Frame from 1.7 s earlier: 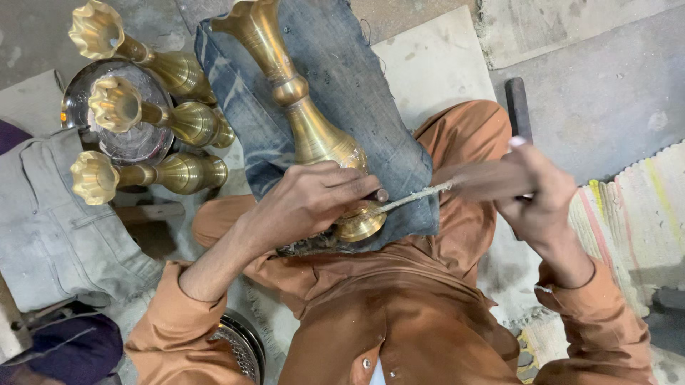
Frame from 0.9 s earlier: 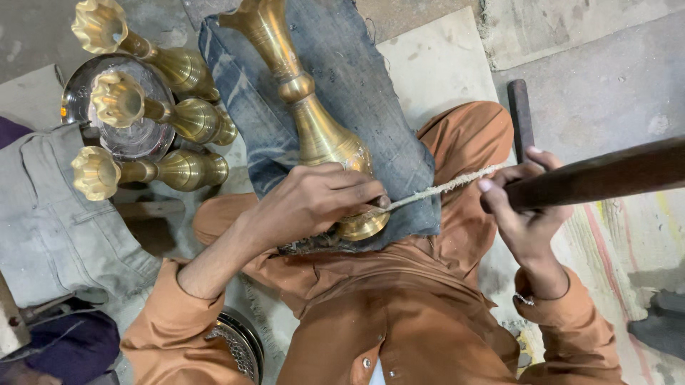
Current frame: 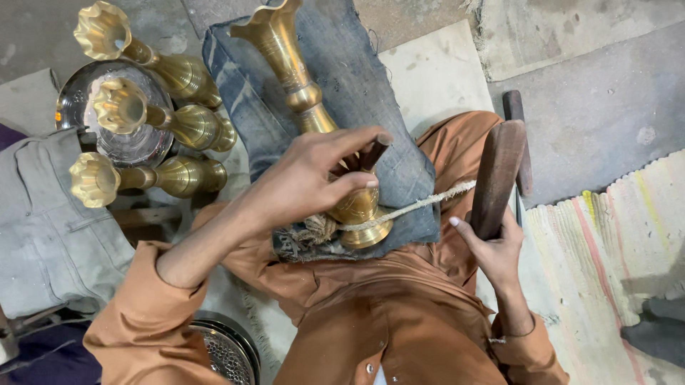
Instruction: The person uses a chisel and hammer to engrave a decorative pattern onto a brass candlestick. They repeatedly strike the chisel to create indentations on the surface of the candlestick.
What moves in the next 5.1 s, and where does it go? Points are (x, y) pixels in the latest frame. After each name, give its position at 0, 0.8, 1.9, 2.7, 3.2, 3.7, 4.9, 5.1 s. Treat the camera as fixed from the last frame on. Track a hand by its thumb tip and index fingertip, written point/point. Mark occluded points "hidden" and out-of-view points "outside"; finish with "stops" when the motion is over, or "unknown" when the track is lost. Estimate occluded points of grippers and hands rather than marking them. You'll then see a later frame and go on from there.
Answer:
small dark metal chisel: (370, 156) (406, 169) (355, 109) (329, 179) (335, 192) (334, 179) (333, 165) (333, 166)
long dark wooden mallet stick: (497, 178) (536, 162) (527, 154) (450, 93) (372, 138) (373, 119) (331, 73) (347, 88)
left hand: (375, 180)/(388, 132) (390, 186)/(424, 153) (371, 138)/(364, 89) (354, 172)/(331, 169) (353, 170)/(331, 167) (358, 163)/(338, 163) stops
right hand: (456, 219)/(475, 214) (470, 202)/(492, 198) (487, 200)/(511, 188) (586, 59)/(517, 46) (490, 80)/(370, 94) (483, 58)/(368, 41) (510, 55)/(401, 7) (502, 58)/(396, 11)

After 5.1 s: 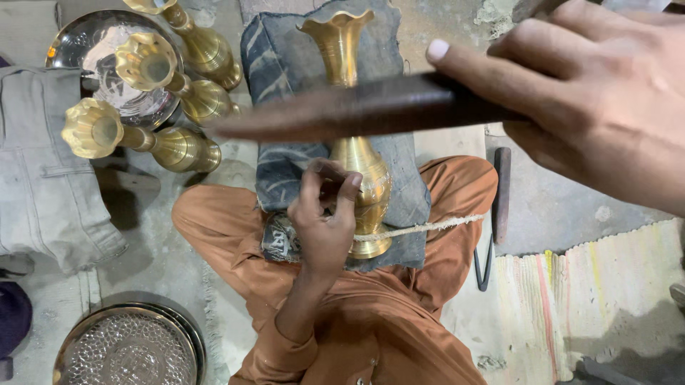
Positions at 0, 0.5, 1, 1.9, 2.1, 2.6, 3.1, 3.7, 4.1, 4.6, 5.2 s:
small dark metal chisel: (334, 175) (337, 179) (337, 184) (339, 192) (335, 203) (336, 197) (338, 192) (386, 171) (411, 204) (414, 209) (418, 208)
long dark wooden mallet stick: (375, 107) (369, 111) (372, 134) (342, 112) (355, 150) (406, 173) (397, 148) (565, 172) (512, 235) (553, 241) (493, 235)
left hand: (358, 176)/(343, 170) (359, 181)/(339, 168) (359, 185)/(340, 175) (362, 190)/(344, 189) (354, 195)/(336, 188) (353, 200)/(337, 189) (358, 197)/(340, 190) (388, 200)/(403, 151) (388, 223)/(430, 197) (395, 223)/(437, 203) (397, 224)/(440, 206)
right hand: (516, 118)/(441, 52) (507, 124)/(435, 61) (502, 134)/(435, 80) (527, 138)/(497, 66) (544, 142)/(518, 82) (535, 165)/(466, 131) (550, 147)/(501, 99) (508, 265)/(518, 240) (464, 285)/(495, 268) (478, 268)/(504, 264) (459, 260)/(496, 247)

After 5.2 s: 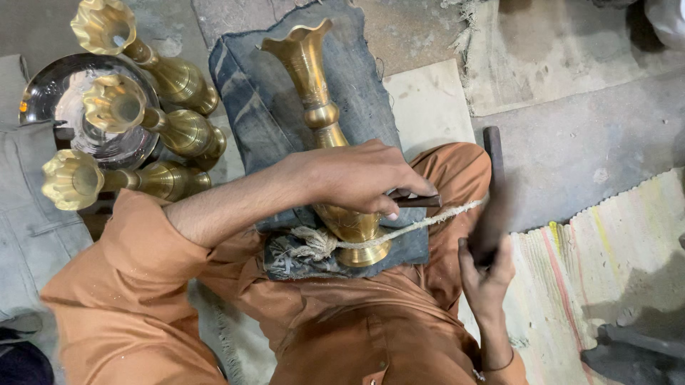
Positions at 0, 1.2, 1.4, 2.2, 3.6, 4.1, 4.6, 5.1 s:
small dark metal chisel: (415, 201) (409, 214) (405, 215) (397, 228) (391, 195) (354, 172) (332, 178) (331, 181)
long dark wooden mallet stick: (495, 214) (475, 229) (556, 230) (497, 251) (587, 165) (442, 131) (393, 114) (320, 105)
left hand: (397, 221)/(437, 196) (381, 229)/(417, 211) (384, 232)/(428, 213) (370, 232)/(413, 229) (380, 216)/(409, 184) (365, 197)/(365, 167) (357, 185)/(345, 163) (349, 186)/(339, 170)
right hand: (465, 244)/(500, 226) (472, 239)/(512, 225) (480, 240)/(527, 223) (478, 243)/(517, 233) (517, 197)/(549, 161) (518, 142)/(523, 92) (509, 80)/(444, 47) (459, 61)/(378, 27)

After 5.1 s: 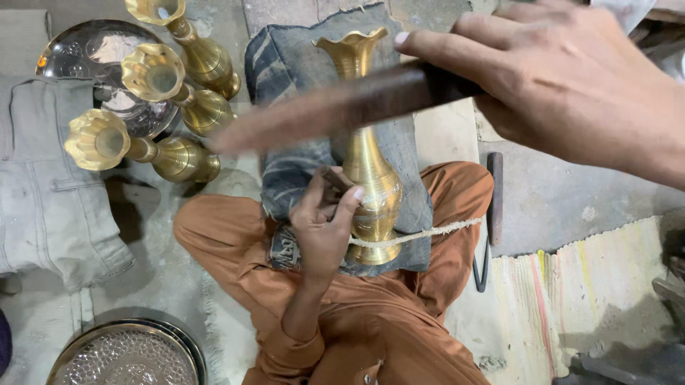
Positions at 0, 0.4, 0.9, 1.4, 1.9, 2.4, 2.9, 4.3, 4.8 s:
small dark metal chisel: (339, 182) (331, 188) (334, 183) (368, 171) (411, 190) (418, 200) (417, 209) (299, 100) (306, 100)
long dark wooden mallet stick: (348, 105) (380, 122) (329, 118) (448, 108) (508, 194) (542, 212) (481, 224) (459, 211) (422, 223)
left hand: (357, 189)/(349, 172) (355, 190)/(339, 183) (355, 189)/(345, 185) (377, 187)/(373, 160) (400, 209)/(427, 174) (397, 217)/(436, 192) (396, 224)/(435, 203) (310, 105)/(316, 111) (335, 104)/(320, 109)
right hand: (484, 84)/(416, 41) (512, 75)/(426, 51) (479, 88)/(399, 56) (533, 132)/(524, 76) (504, 222)/(527, 195) (512, 233)/(551, 217) (494, 237)/(522, 218) (432, 253)/(443, 239) (398, 270)/(401, 234)

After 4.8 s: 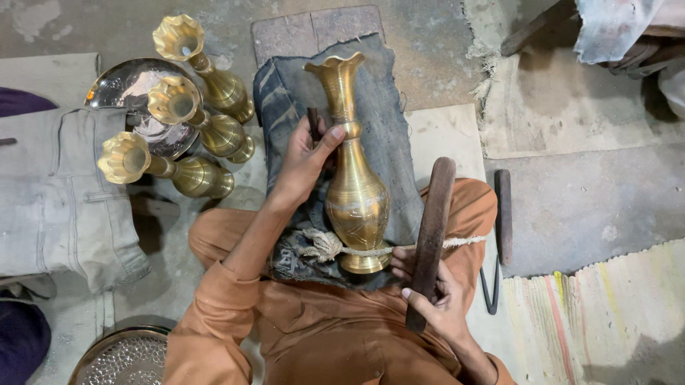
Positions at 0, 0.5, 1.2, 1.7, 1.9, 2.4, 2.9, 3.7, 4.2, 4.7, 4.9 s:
engraved brass vase-shaped candlestick: (351, 165) (349, 145) stops
small dark metal chisel: (314, 123) (309, 106) (333, 139) (393, 158) (405, 171) (408, 171) (396, 156) (373, 155) (366, 159) (365, 165) (364, 169)
long dark wooden mallet stick: (430, 241) (419, 233) (464, 231) (574, 178) (528, 185) (504, 159) (495, 121) (500, 74) (460, 71) (542, 66) (433, 135)
left hand: (341, 126)/(328, 131) (336, 98)/(329, 111) (333, 159)/(335, 134) (388, 186)/(398, 145) (394, 194)/(417, 156) (399, 196)/(415, 161) (396, 178)/(401, 146) (382, 172)/(373, 143) (376, 174)/(372, 152) (374, 179)/(367, 159) (374, 181)/(365, 164)
right hand: (407, 289)/(409, 251) (400, 283)/(403, 244) (458, 265)/(452, 240) (512, 259)/(540, 215) (500, 260)/(521, 229) (531, 216)/(566, 165) (533, 178)/(564, 112) (530, 163)/(537, 97) (512, 155)/(515, 88) (541, 150)/(594, 64) (513, 163)/(502, 97)

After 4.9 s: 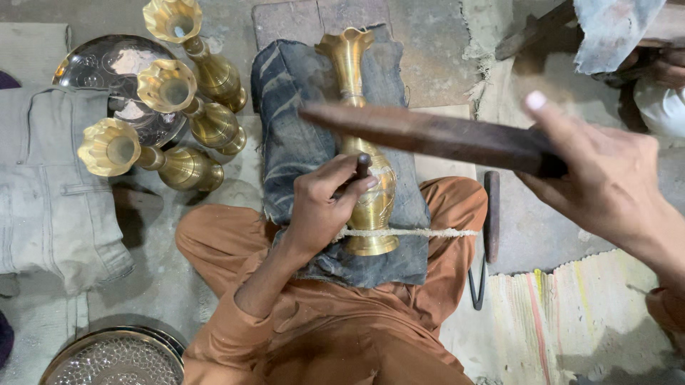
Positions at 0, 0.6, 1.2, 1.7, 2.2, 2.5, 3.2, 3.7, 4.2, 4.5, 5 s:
small dark metal chisel: (362, 167) (360, 166) (359, 172) (360, 177) (355, 189) (351, 194) (374, 158) (395, 164) (390, 170) (384, 164) (371, 169)
long dark wooden mallet stick: (433, 136) (422, 142) (448, 75) (413, 110) (399, 165) (407, 138) (493, 181) (468, 165) (513, 121) (455, 143) (442, 144)
left hand: (371, 179)/(363, 161) (370, 183)/(361, 161) (368, 187)/(363, 170) (366, 192)/(361, 173) (359, 202)/(356, 185) (354, 206)/(350, 188) (380, 181)/(381, 138) (386, 190)/(404, 147) (387, 190)/(402, 155) (383, 184)/(388, 155) (376, 186)/(372, 160)
right hand: (509, 167)/(505, 103) (501, 166)/(506, 100) (505, 162)/(512, 97) (477, 168)/(480, 104) (488, 178)/(472, 134) (481, 188)/(486, 130) (470, 228)/(485, 212) (476, 214)/(501, 176) (490, 193)/(519, 151) (488, 183)/(511, 131) (493, 174)/(506, 118)

